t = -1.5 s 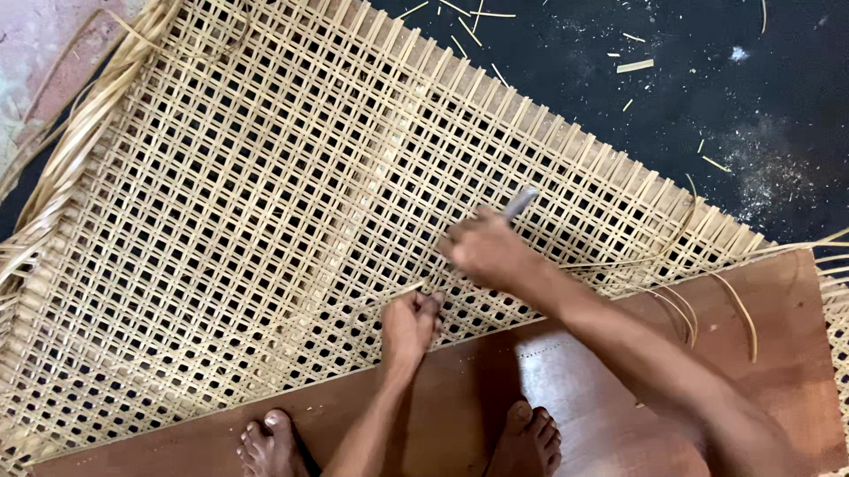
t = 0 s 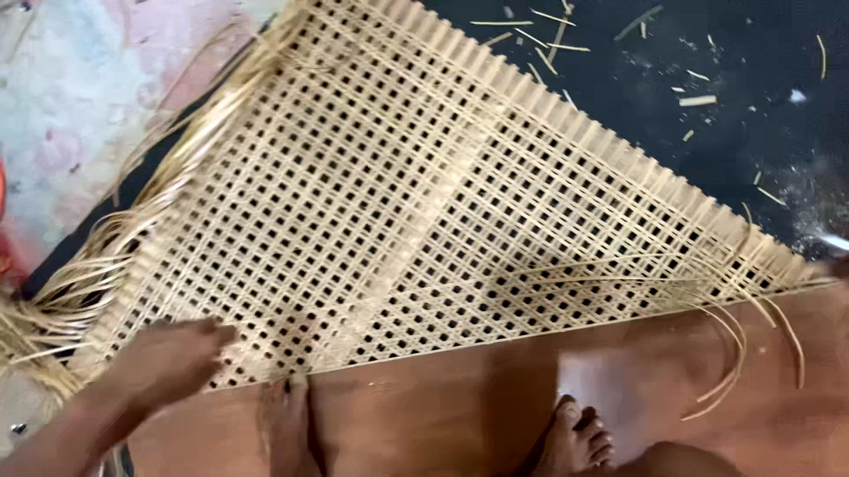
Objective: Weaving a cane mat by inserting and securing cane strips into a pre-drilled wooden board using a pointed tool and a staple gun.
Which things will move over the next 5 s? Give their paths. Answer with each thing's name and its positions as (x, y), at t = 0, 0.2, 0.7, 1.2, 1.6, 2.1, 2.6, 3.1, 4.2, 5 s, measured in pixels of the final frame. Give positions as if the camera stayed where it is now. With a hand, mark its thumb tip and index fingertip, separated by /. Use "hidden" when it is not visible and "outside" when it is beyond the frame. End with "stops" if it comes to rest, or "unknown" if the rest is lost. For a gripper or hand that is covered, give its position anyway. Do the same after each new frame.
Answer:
pointed metal weaving tool: (838, 244) (637, 250) (238, 317) (157, 375) (116, 389) (115, 376) (261, 238) (179, 312) (139, 289) (151, 306)
thin cane strip: hidden hidden hidden hidden (135, 416) (57, 463) (9, 474) (127, 371) (58, 401) (35, 393)
left hand: (219, 361)/(238, 335) (149, 392)/(148, 371) (99, 461)/(102, 461) (117, 416)/(115, 413) (131, 411)/(137, 404) outside/(50, 471) outside (100, 397)/(114, 390) (113, 355)/(121, 357) (83, 346)/(93, 349)
right hand: (533, 394)/(543, 392) (572, 265)/(576, 260) (217, 341)/(216, 332) (134, 394)/(142, 387) (108, 404)/(93, 408) (104, 392)/(81, 406) (239, 256)/(241, 235) (165, 335)/(159, 332) (122, 316)/(123, 313) (127, 329)/(136, 308)

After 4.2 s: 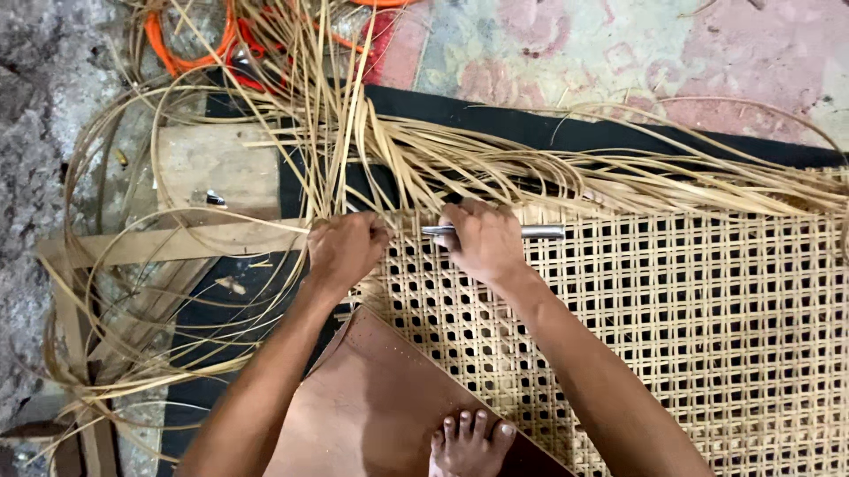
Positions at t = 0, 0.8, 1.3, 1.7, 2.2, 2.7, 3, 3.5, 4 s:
pointed metal weaving tool: (494, 232) (481, 252) (481, 254) (514, 256) (513, 273) (482, 265) (484, 282) (544, 283) (557, 294)
thin cane strip: (302, 229) (317, 219) (448, 272) (414, 243) (430, 251) (347, 225) (405, 237) (430, 264) (467, 272)
left hand: (386, 241)/(382, 243) (394, 222)/(396, 233) (440, 275)/(451, 269) (412, 259)/(409, 259) (431, 256)/(432, 245) (307, 222)/(314, 216) (350, 214)/(341, 191) (420, 273)/(415, 274) (458, 275)/(455, 272)
right hand: (449, 232)/(448, 229) (438, 246)/(458, 233) (464, 273)/(463, 274) (478, 257)/(463, 240) (461, 252)/(485, 242) (462, 260)/(459, 245) (485, 293)/(480, 282) (501, 271)/(496, 258) (502, 286)/(515, 270)

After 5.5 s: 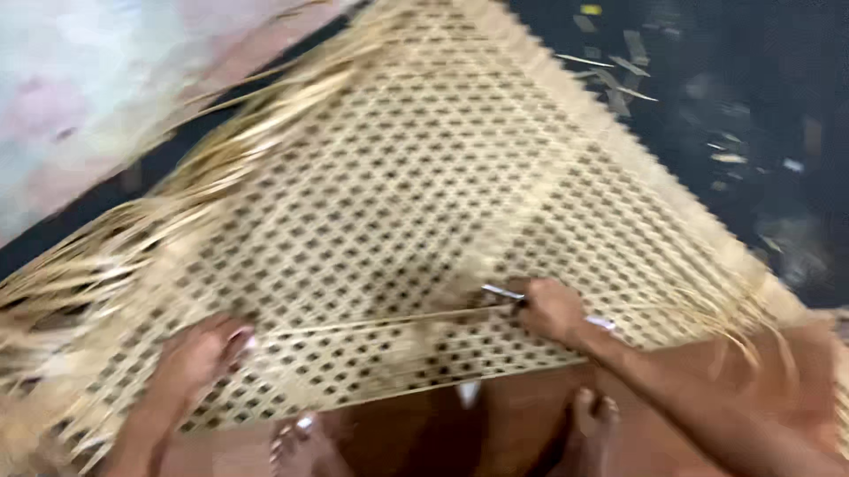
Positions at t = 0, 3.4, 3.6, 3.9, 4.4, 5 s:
pointed metal weaving tool: (547, 306) (483, 214) (301, 313) (220, 339) (210, 315) (211, 339)
thin cane strip: (371, 322) (294, 395) (224, 393) (165, 416) outside (112, 380)
left hand: (247, 336)/(248, 331) outside outside/(102, 453) (177, 417)/(181, 407) (111, 437)/(118, 440) (150, 397)/(159, 381)
right hand: (529, 312)/(505, 291) (338, 426)/(316, 414) (288, 335)/(293, 338) (220, 366)/(222, 366) (176, 348)/(169, 347) (179, 359)/(180, 354)

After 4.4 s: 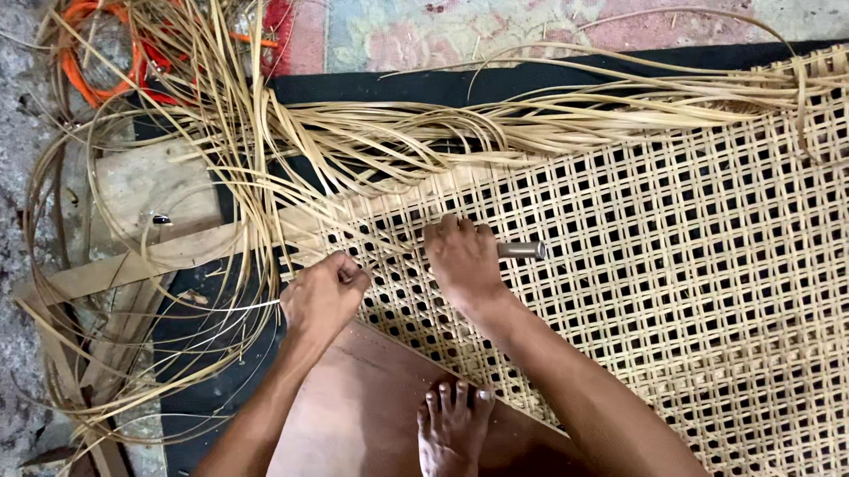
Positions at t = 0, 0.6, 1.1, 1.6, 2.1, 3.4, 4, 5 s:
pointed metal weaving tool: (486, 249) (474, 268) (523, 268) (509, 259) (487, 275) (548, 300) (506, 292) (557, 294)
thin cane strip: (318, 289) (394, 242) (415, 269) (408, 271) (386, 238) (413, 233) (416, 236) (447, 304)
left hand: (363, 281)/(359, 285) (410, 278)/(418, 269) (398, 285)/(407, 283) (396, 287)/(404, 281) (396, 279)/(388, 264) (456, 279)/(455, 278) (447, 286)/(451, 288) (451, 308)/(438, 312)
right hand: (446, 254)/(436, 246) (443, 264)/(440, 259) (478, 270)/(472, 261) (456, 264)/(456, 256) (463, 270)/(462, 262) (500, 287)/(500, 279) (472, 281)/(479, 276) (513, 294)/(507, 291)

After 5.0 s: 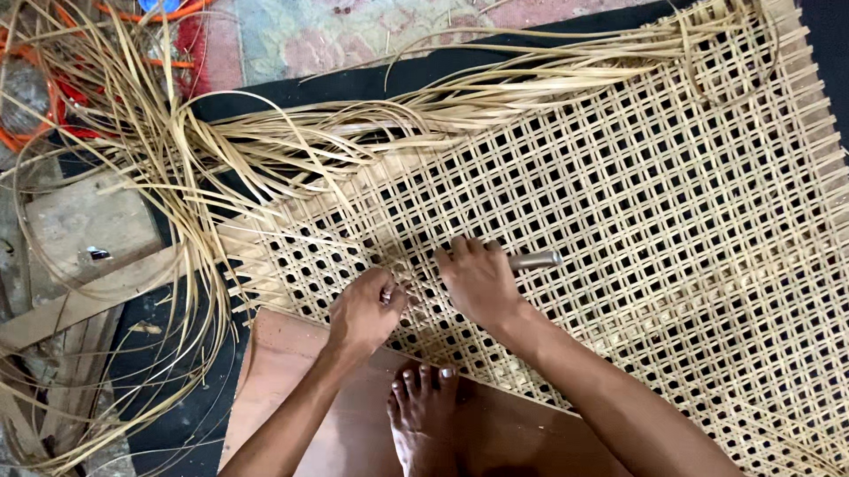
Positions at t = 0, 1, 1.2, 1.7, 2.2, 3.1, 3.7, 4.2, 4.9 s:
pointed metal weaving tool: (501, 264) (511, 300) (549, 331) (529, 281) (547, 291) (488, 293) (495, 299) (749, 444) (721, 402)
thin cane strip: (398, 290) (438, 277) (492, 308) (425, 305) (448, 289) (265, 235) (372, 273) (537, 334) (552, 353)
left hand: (402, 293)/(390, 300) (417, 275)/(426, 261) (456, 288)/(466, 283) (426, 317)/(413, 323) (441, 296)/(436, 301) (333, 368)/(329, 375) (350, 314)/(339, 327) (361, 260)/(357, 248) (367, 260)/(374, 243)
right hand: (460, 270)/(455, 268) (482, 295)/(484, 290) (536, 333)/(541, 334) (484, 282)/(479, 272) (490, 293)/(499, 277) (459, 290)/(467, 291) (463, 288)/(476, 293) (622, 408)/(602, 376) (415, 373)/(410, 389)

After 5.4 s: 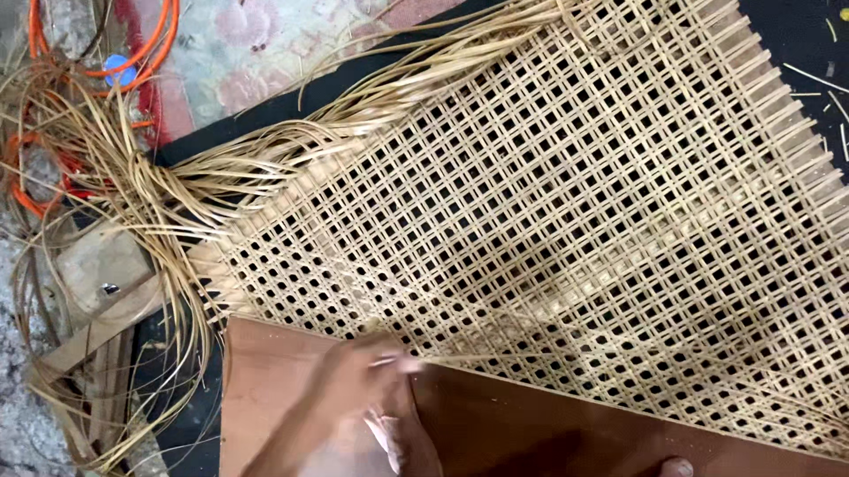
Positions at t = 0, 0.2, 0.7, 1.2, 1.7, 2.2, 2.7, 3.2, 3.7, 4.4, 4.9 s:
pointed metal weaving tool: (661, 332) (655, 323) (479, 305) (468, 263) (471, 296) (512, 280) (504, 267) (485, 294) (514, 299) (547, 295) (536, 278)
thin cane strip: (471, 358) (433, 355) (335, 358) (330, 348) (387, 263) (411, 297) (418, 284) (393, 264) (466, 297) (442, 318) (454, 303)
left hand: (411, 363)/(402, 363) (316, 343)/(325, 337) (406, 320)/(404, 329) (395, 306)/(393, 322) (415, 307)/(410, 298) (410, 317)/(408, 305) (421, 300)/(418, 288) (381, 316)/(378, 320) (433, 288)/(442, 271) (444, 325)/(440, 337) (451, 309)/(446, 318)
right hand: (401, 378)/(378, 372) (443, 361)/(432, 355) (428, 306)/(441, 289) (435, 278)/(435, 273) (443, 298)/(446, 290) (470, 284)/(474, 279) (466, 288)/(473, 277) (460, 303)/(466, 283) (500, 318)/(508, 312) (498, 303)/(503, 295) (491, 301)/(499, 285)

